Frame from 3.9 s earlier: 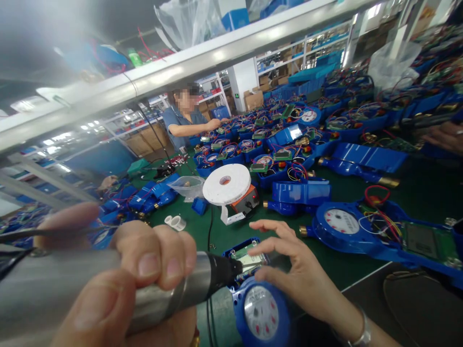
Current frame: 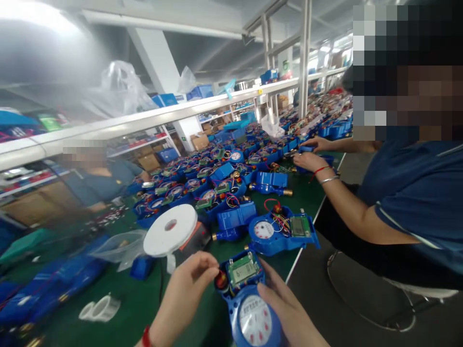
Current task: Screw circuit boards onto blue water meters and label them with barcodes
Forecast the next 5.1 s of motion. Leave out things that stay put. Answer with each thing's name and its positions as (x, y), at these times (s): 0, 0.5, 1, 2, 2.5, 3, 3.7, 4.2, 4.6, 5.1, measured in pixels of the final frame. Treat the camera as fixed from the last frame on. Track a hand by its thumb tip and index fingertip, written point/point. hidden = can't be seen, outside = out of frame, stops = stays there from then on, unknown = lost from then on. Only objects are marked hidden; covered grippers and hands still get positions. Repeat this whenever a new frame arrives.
blue water meter with circuit board: (250, 302) (248, 299) (248, 299) (242, 301) (235, 280) (244, 295) (240, 305) stops
left hand: (218, 266)/(217, 271) (223, 263)/(223, 273) (222, 267)/(220, 280) (212, 267)/(210, 277) unknown
right hand: (262, 280)/(257, 257) (261, 284)/(255, 259) (261, 284)/(255, 258) (253, 286)/(245, 260) (253, 296)/(245, 260) (252, 293)/(243, 261) (249, 282)/(245, 260) stops

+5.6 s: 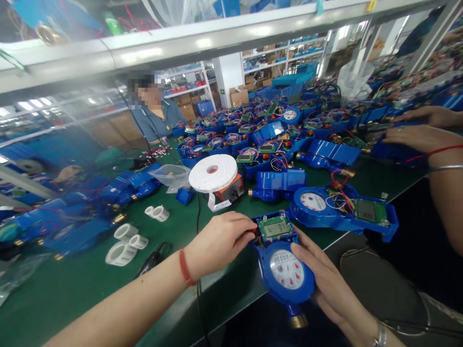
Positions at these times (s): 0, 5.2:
blue water meter with circuit board: (281, 253) (268, 239)
left hand: (254, 235)/(258, 232) (221, 239)/(246, 239)

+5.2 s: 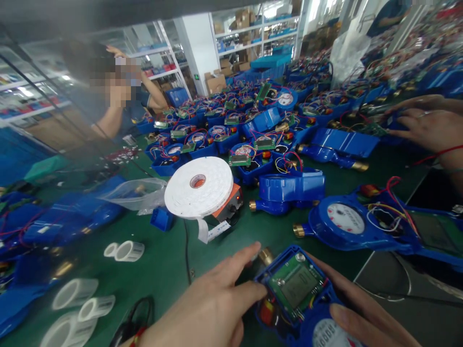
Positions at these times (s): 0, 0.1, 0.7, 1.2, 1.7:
blue water meter with circuit board: (307, 307) (310, 309) (319, 338) (320, 346) (314, 339)
left hand: (229, 318)/(270, 304) (230, 327)/(272, 310) (292, 326)/(284, 311) (269, 324)/(261, 300) (270, 313)/(269, 308)

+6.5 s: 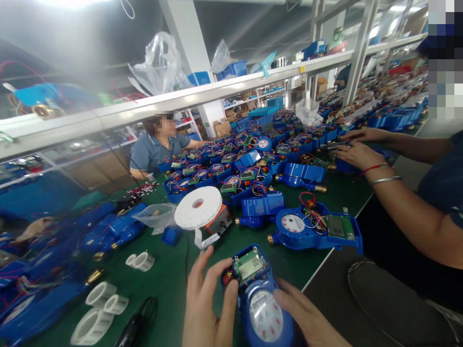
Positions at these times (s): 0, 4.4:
blue water meter with circuit board: (258, 294) (246, 294)
right hand: (277, 287)/(265, 279) (253, 275)/(247, 249)

